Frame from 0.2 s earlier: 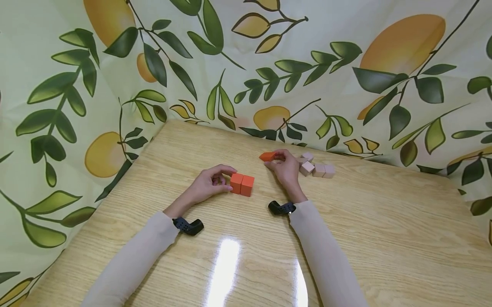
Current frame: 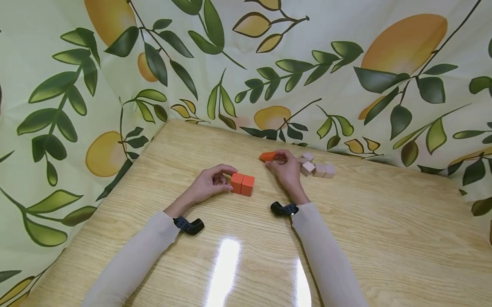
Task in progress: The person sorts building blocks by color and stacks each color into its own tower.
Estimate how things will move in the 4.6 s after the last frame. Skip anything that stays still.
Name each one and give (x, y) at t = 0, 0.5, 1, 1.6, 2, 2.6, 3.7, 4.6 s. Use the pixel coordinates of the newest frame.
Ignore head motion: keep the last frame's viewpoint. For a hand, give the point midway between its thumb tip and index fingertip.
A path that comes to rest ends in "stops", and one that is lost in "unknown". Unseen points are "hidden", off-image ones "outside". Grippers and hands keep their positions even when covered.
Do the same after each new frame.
orange triangular block: (268, 157) (270, 156) (268, 153) (265, 154) (258, 162) (246, 170) (242, 175) (243, 177)
right hand: (273, 158) (275, 157) (273, 154) (271, 155) (262, 159) (251, 166) (249, 171) (247, 175)

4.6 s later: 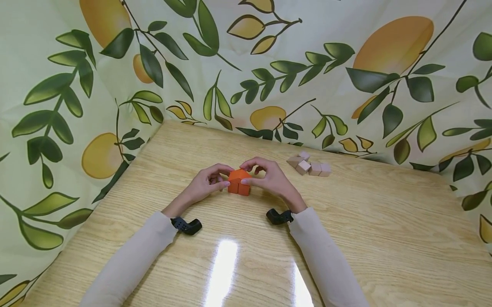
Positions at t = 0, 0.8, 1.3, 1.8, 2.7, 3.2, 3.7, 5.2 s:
left hand: (233, 178) (232, 178) (233, 178) (232, 178) (237, 154) (296, 187) (307, 182) (300, 171)
right hand: (244, 175) (244, 175) (244, 175) (244, 174) (288, 169) (309, 177) (314, 175) (309, 172)

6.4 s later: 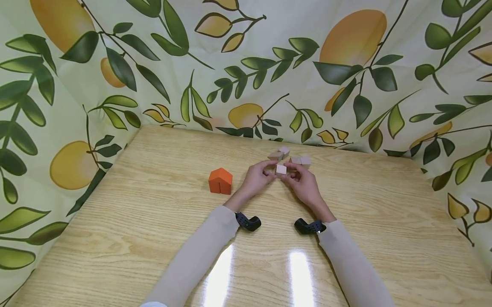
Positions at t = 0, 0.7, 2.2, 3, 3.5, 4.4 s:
pale wooden cube: (281, 171) (283, 172) (277, 195) stops
left hand: (279, 170) (285, 171) (277, 196) stops
right hand: (286, 171) (288, 173) (283, 197) (282, 196) (291, 187) (311, 162)

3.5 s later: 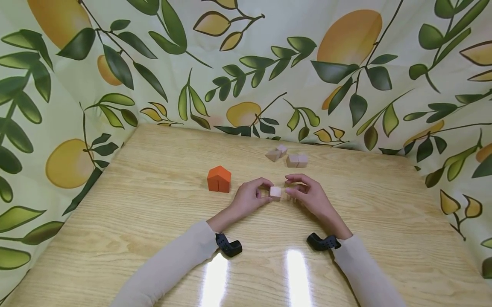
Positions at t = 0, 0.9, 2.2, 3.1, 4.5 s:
pale wooden cube: (302, 161) (302, 161) (303, 163) (298, 172) (287, 196)
right hand: (289, 184) (309, 161) (308, 163) (303, 173) (291, 198)

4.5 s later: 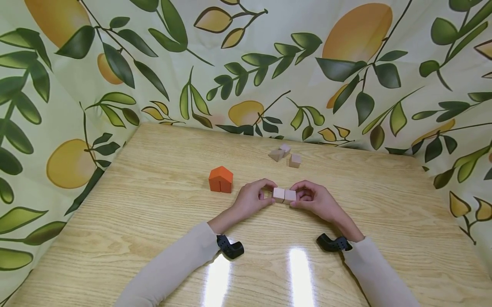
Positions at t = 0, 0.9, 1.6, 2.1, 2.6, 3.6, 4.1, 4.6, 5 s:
right hand: (295, 199) (294, 199) (295, 199) (306, 182) (310, 166) (299, 163) (300, 163) (300, 165) (301, 168)

